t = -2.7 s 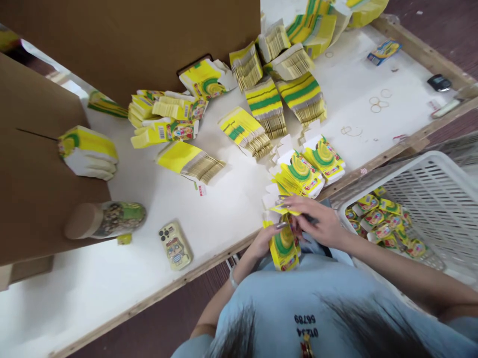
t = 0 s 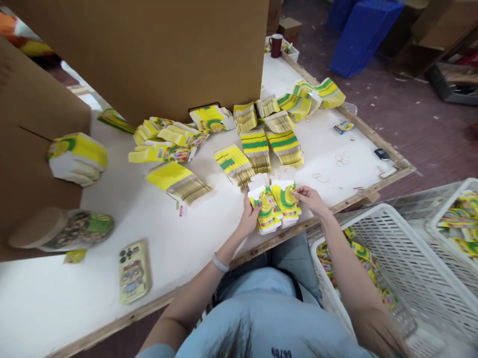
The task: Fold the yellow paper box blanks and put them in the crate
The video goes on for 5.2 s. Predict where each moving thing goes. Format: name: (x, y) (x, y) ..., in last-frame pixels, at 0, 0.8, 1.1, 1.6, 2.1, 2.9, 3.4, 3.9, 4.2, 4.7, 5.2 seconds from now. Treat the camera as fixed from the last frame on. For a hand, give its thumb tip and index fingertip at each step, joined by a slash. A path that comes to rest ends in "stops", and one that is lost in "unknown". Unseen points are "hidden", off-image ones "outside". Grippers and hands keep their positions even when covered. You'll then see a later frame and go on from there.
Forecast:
yellow paper box: hidden (293, 197) (297, 210) (297, 223) (307, 242) (284, 236) (283, 259) (285, 281) (282, 283) (282, 281) (363, 249)
left hand: (261, 203)/(250, 189) (257, 202)/(246, 188) (284, 220)/(282, 210) (290, 241)/(294, 230) (293, 261)/(296, 228) (286, 247)/(288, 226) unknown
right hand: (291, 193)/(295, 194) (303, 189)/(305, 192) (313, 206)/(309, 203) (300, 228)/(295, 216) unknown

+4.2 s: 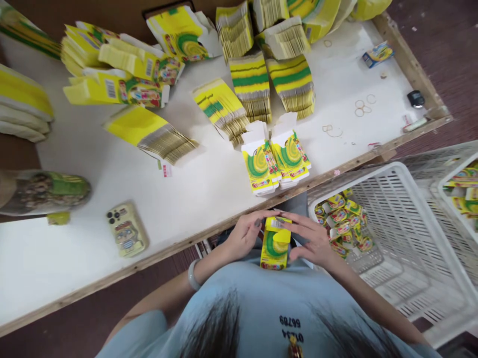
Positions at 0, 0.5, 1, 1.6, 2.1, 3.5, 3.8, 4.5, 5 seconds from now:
yellow paper box: (276, 244) (276, 241) (362, 208) hidden hidden hidden hidden hidden hidden
yellow paper box: hidden (260, 161) (260, 158) (274, 158) (301, 194) (269, 236) (268, 241) (268, 241) hidden
left hand: (266, 219)/(281, 210) (273, 220)/(281, 207) (265, 137)/(248, 116) (253, 138)/(259, 152) (293, 237)/(284, 177) (264, 229)/(268, 220) (257, 225)/(267, 200) (259, 224)/(267, 196) (258, 125)/(251, 129)
right hand: (281, 248)/(278, 226) (282, 236)/(275, 213) (361, 208)/(376, 194) (269, 170)/(283, 142) (289, 198)/(282, 176) (275, 217)/(273, 222) (274, 237)/(270, 223) (273, 233)/(263, 221) (357, 204)/(365, 187)

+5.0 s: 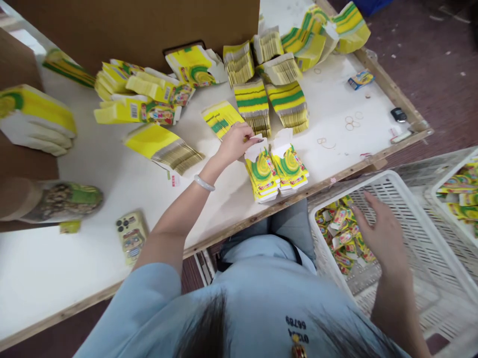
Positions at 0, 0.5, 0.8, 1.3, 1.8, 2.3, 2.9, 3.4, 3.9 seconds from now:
yellow paper box: (261, 165) (276, 177) (294, 202) (279, 216) (275, 243) (274, 244) (344, 219) hidden hidden
yellow paper box: hidden hidden hidden hidden hidden (263, 171) (262, 170) (263, 158) (261, 143)
left hand: (260, 138)/(254, 142) (259, 170)/(269, 172) (291, 245)/(278, 183) (271, 217)/(274, 196) (268, 230)/(273, 218) (270, 227)/(277, 213) (264, 149)/(254, 133) (250, 128)/(247, 131) (243, 125)/(238, 120)
right hand: (354, 208)/(361, 192) (268, 182)/(277, 164) (293, 202)/(282, 189) (289, 206)/(292, 197) (285, 224)/(280, 222) (274, 242)/(271, 223) (348, 209)/(350, 200) (290, 175)/(307, 149) (267, 144)/(270, 139)

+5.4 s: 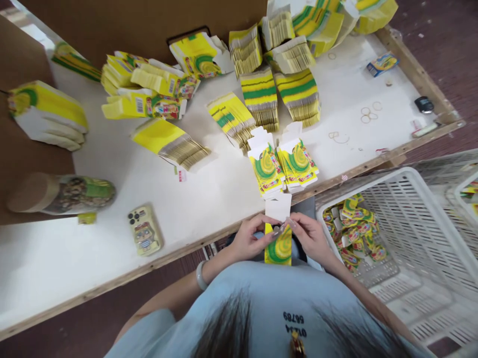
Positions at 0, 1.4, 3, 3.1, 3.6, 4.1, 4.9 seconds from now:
yellow paper box: (267, 164) (264, 161) (282, 221) (280, 230) (281, 241) (282, 240) hidden
yellow paper box: hidden hidden hidden hidden hidden (267, 168) (265, 158)
left hand: (276, 234)/(279, 225) (262, 129)/(249, 129) (275, 217)/(264, 189) (276, 222)/(271, 199) (273, 224)/(281, 205) (275, 227)/(285, 211) (260, 126)/(254, 133)
right hand: (285, 224)/(279, 231) (374, 204)/(395, 186) (289, 213)/(290, 204) (289, 219)/(288, 212) (288, 240)/(282, 223) (286, 239)/(278, 219) (325, 186)/(346, 164)

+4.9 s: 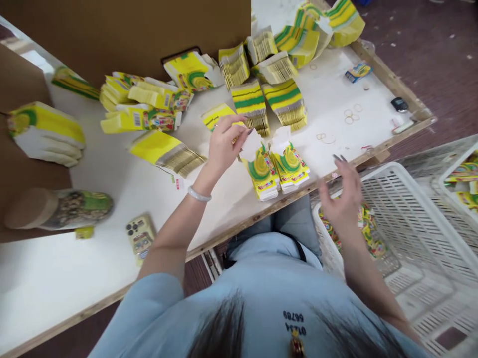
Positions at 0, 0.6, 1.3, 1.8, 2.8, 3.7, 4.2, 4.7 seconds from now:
yellow paper box: (257, 160) (304, 185) (278, 220) (276, 242) hidden hidden hidden hidden
yellow paper box: hidden hidden hidden (261, 169) (261, 167) (269, 182) (267, 191) (294, 188)
left hand: (250, 131)/(245, 138) (290, 225)/(289, 175) (271, 224)/(269, 196) (267, 226)/(275, 204) (262, 154)/(250, 138) (252, 162)/(249, 178) (247, 174)/(249, 184) (286, 222)/(283, 184)
right hand: (314, 182)/(331, 160) (283, 190)/(279, 176) (285, 210)/(283, 207) (281, 237)/(278, 224) unknown

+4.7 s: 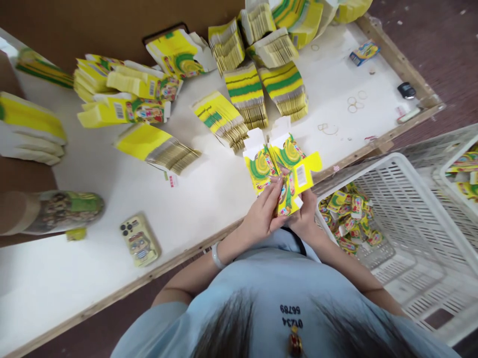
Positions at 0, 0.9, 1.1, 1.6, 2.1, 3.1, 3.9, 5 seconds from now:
yellow paper box: (296, 186) (280, 235) (280, 241) (280, 237) hidden hidden hidden hidden
yellow paper box: hidden hidden hidden (261, 165) (258, 163) (303, 181) (276, 206) (276, 237)
left hand: (287, 222)/(284, 182) (271, 228)/(275, 213) (268, 227)/(278, 207) (271, 224)/(280, 205) (259, 136)/(247, 125) (291, 226)/(290, 177) (269, 215)/(258, 184) (270, 222)/(273, 206)
right hand: (286, 192)/(277, 178) (291, 216)/(285, 216) (285, 240)/(278, 223) (284, 235)/(274, 216) (364, 195)/(373, 181) (293, 188)/(280, 166) (285, 209)/(286, 205) (278, 233)/(274, 216)

